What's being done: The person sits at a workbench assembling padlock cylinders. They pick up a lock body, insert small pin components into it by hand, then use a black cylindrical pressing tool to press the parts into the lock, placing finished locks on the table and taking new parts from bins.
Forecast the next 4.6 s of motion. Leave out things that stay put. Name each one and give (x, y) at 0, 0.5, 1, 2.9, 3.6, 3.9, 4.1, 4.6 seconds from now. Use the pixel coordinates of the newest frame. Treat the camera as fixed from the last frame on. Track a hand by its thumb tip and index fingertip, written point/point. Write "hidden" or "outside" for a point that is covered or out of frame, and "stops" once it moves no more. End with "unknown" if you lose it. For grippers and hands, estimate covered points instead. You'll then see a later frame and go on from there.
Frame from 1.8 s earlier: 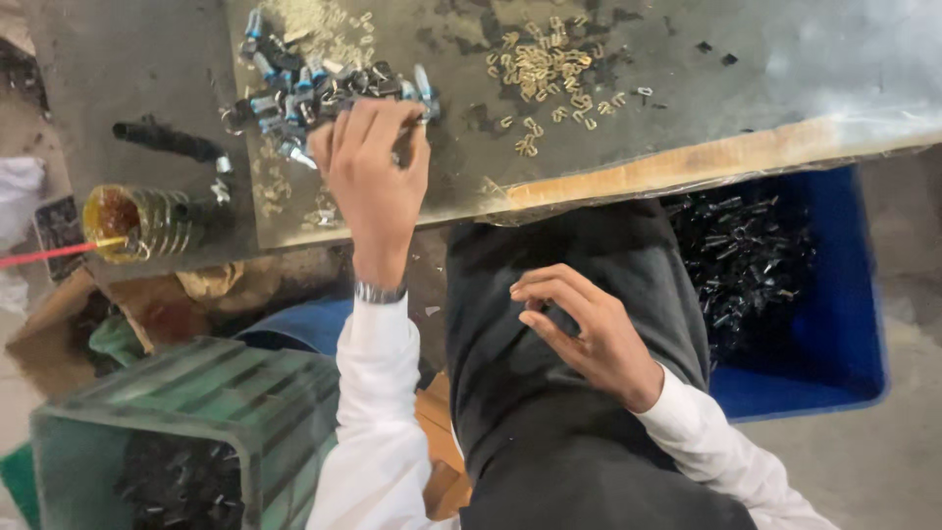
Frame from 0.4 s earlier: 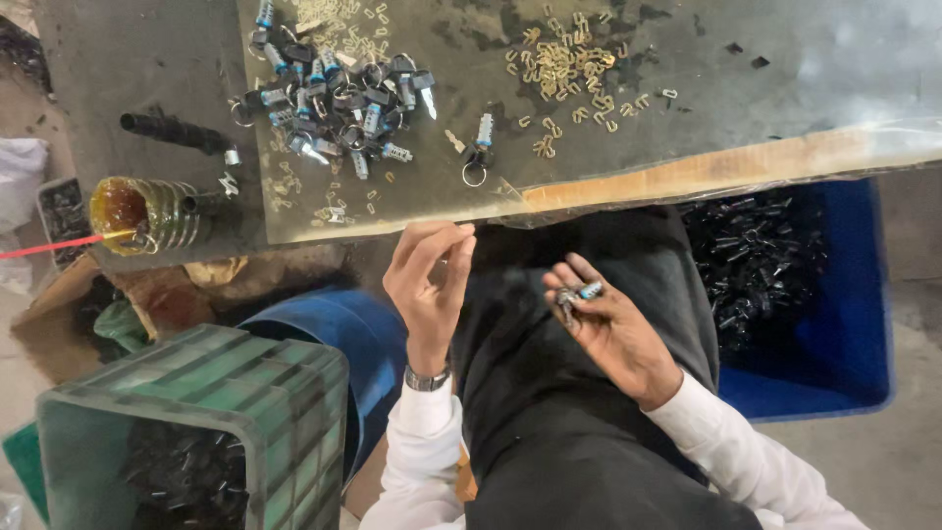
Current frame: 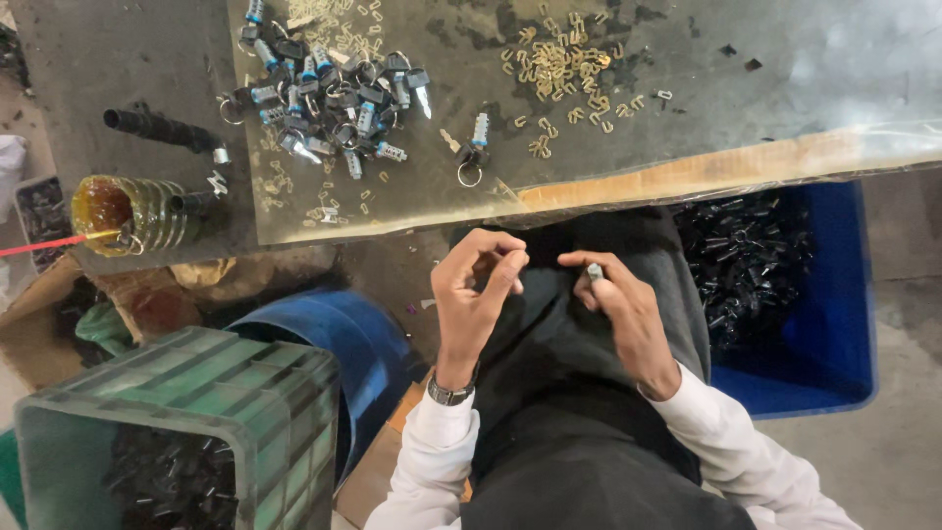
grey lock cylinder with blue band and key: (595, 275) (591, 270) (590, 272) (581, 296) (613, 320) (584, 311) (590, 315) (631, 319)
black cylindrical lock housing: hidden hidden hidden hidden (906, 371) (658, 335) stops
left hand: (519, 255)/(518, 246) (557, 271)/(555, 257) (571, 269)/(569, 257) (563, 302)/(590, 275) (612, 318)/(615, 331) (583, 308)/(587, 319) (584, 315)/(588, 318) (623, 322)/(614, 312)
right hand: (588, 286)/(566, 258) (592, 279)/(579, 262) (605, 278)/(584, 276) unknown

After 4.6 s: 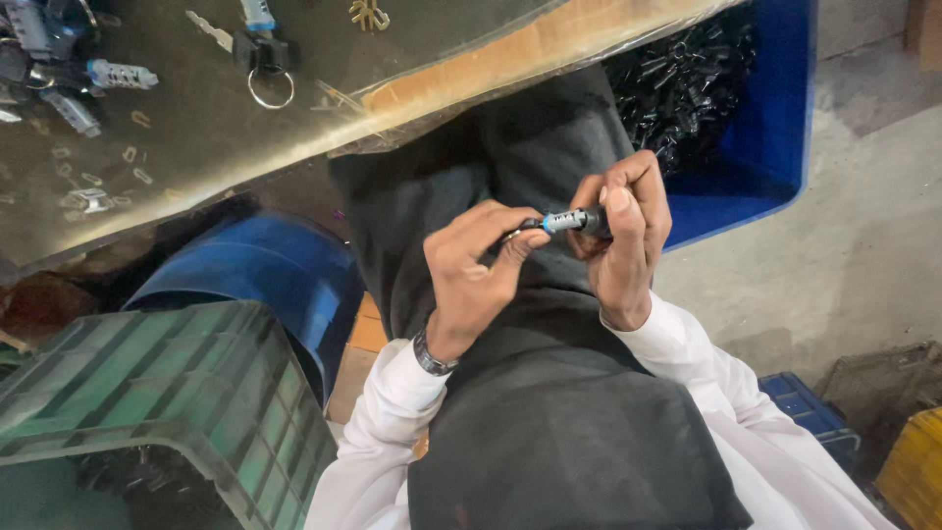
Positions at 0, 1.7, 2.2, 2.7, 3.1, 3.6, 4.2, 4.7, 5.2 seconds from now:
grey lock cylinder with blue band and key: (556, 222) hidden hidden hidden (624, 182) (490, 188) (354, 187) (246, 218) (555, 163)
small curved silver clip: hidden hidden hidden hidden hidden hidden (395, 189) (144, 116) (144, 116)
left hand: (547, 229)/(534, 218) (195, 137)/(206, 113) (206, 264)/(205, 244) (271, 111)/(281, 96) (566, 221)/(551, 175) (479, 218)/(452, 207) (355, 210)/(329, 206) (234, 249)/(257, 229) (402, 160)/(342, 111)

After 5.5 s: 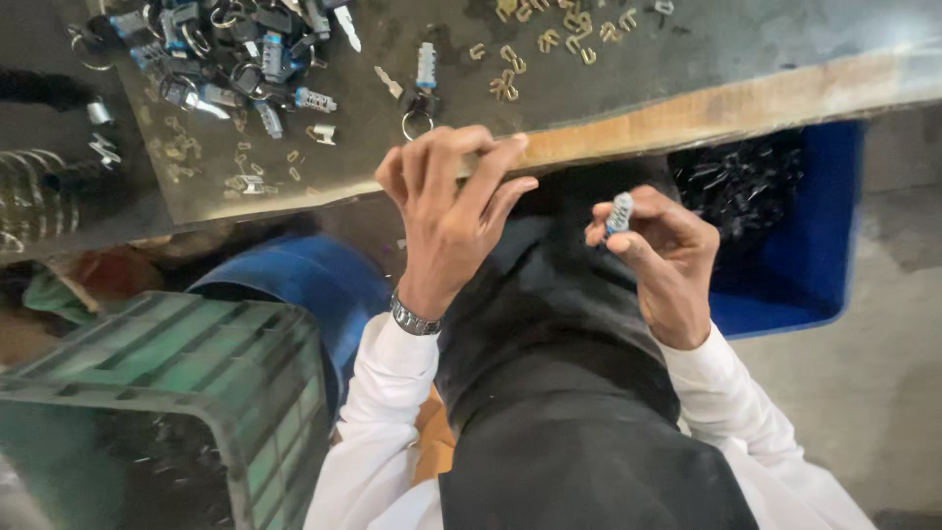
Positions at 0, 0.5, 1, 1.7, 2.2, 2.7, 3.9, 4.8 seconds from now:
grey lock cylinder with blue band and key: (618, 216) (590, 212) (571, 216) (555, 226) (558, 233) (558, 239) (569, 232) (594, 221)
left hand: (549, 176)/(524, 108) (517, 179)/(513, 165) (493, 179)/(489, 174) (531, 228)/(523, 217) (534, 234)/(525, 222) (535, 239)/(526, 228) (534, 232)/(523, 224) (508, 216)/(501, 205)
right hand: (606, 237)/(607, 214) (583, 235)/(581, 218) (569, 237)/(562, 219) (556, 249)/(555, 235) (560, 254)/(555, 244) (565, 254)/(552, 249) (585, 241)/(557, 240) (603, 237)/(578, 222)

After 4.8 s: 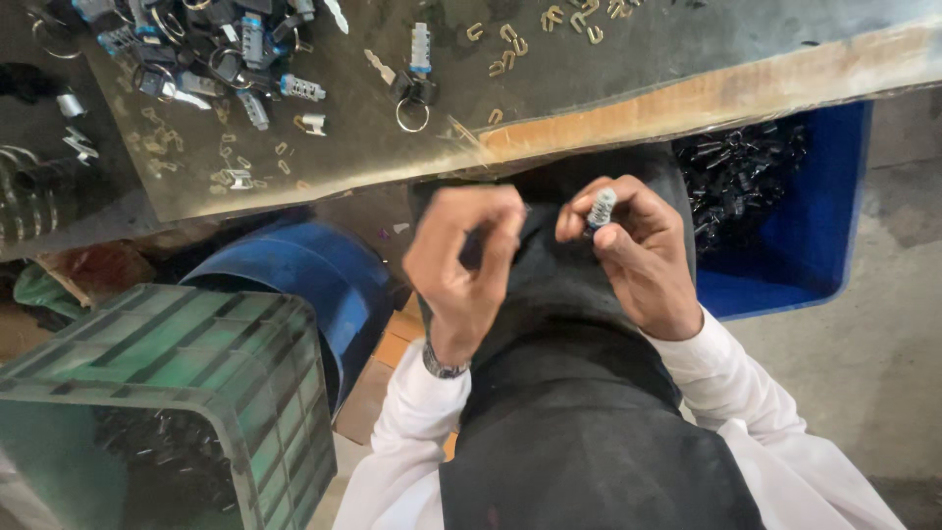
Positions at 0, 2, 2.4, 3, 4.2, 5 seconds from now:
grey lock cylinder with blue band and key: (601, 211) (570, 269) (541, 251) (568, 270) (607, 226) (570, 198)
black cylindrical lock housing: hidden hidden outside (651, 257) (639, 213) (635, 214)
left hand: (510, 207)/(503, 196) (546, 277)/(562, 306) (531, 263)/(549, 286) (552, 274)/(565, 297) (583, 241)/(573, 246) (548, 206)/(562, 242)

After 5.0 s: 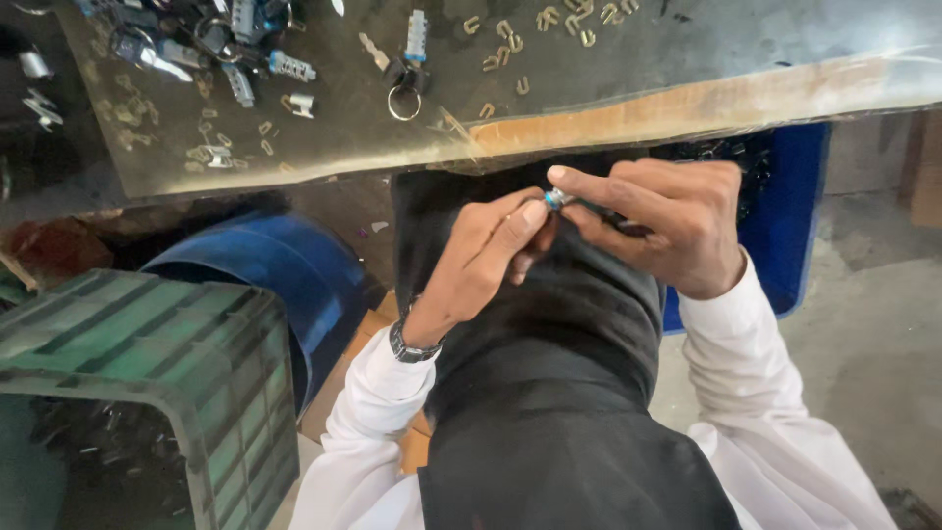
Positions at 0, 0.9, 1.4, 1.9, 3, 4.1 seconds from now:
grey lock cylinder with blue band and key: (553, 199) (492, 99) (504, 114) (506, 133) (548, 127) (493, 136)
black cylindrical lock housing: (615, 218) (610, 226) (607, 230) (631, 253) (628, 244) (617, 235)
small curved silver clip: (565, 196) (596, 62) stops
left hand: (532, 205)/(543, 242) (488, 130)/(463, 96) (479, 159)/(466, 134) (503, 169)/(483, 143) (510, 184)/(498, 173) (474, 181)/(465, 174)
right hand: (577, 209)/(566, 169) (618, 168)/(619, 105) (587, 184)/(508, 128) (623, 216)/(548, 155) (617, 204)/(524, 152) (605, 207)/(513, 133)

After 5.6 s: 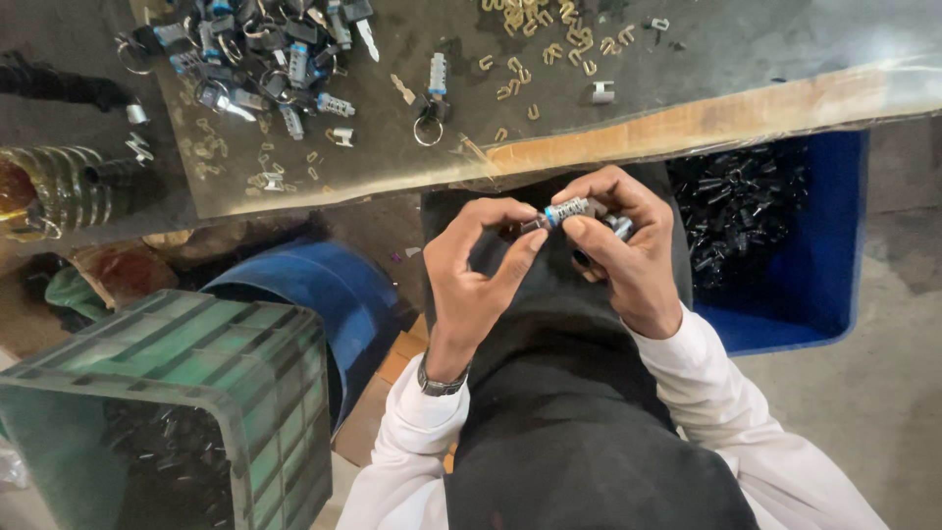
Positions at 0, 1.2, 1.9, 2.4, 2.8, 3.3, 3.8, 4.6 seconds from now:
black cylindrical lock housing: (603, 240) (672, 283) (559, 226) (605, 200) (674, 161) (637, 174) (604, 201) (590, 210)
small curved silver clip: (602, 93) (602, 93) (602, 93) (602, 93) (598, 90) (570, 153) (548, 204) (566, 214)
left hand: (537, 231)/(522, 212) outside (363, 161)/(355, 142) (434, 121)/(417, 89) (584, 122)/(584, 83) (577, 171)/(577, 132) (537, 199)/(538, 181) (572, 234)/(568, 186)
right hand: (569, 221)/(567, 206) (642, 264)/(634, 276) (558, 241)/(547, 218) (590, 219)/(634, 180) (663, 185)/(685, 149) (623, 196)/(650, 158) (594, 219)/(624, 181) (585, 224)/(611, 194)

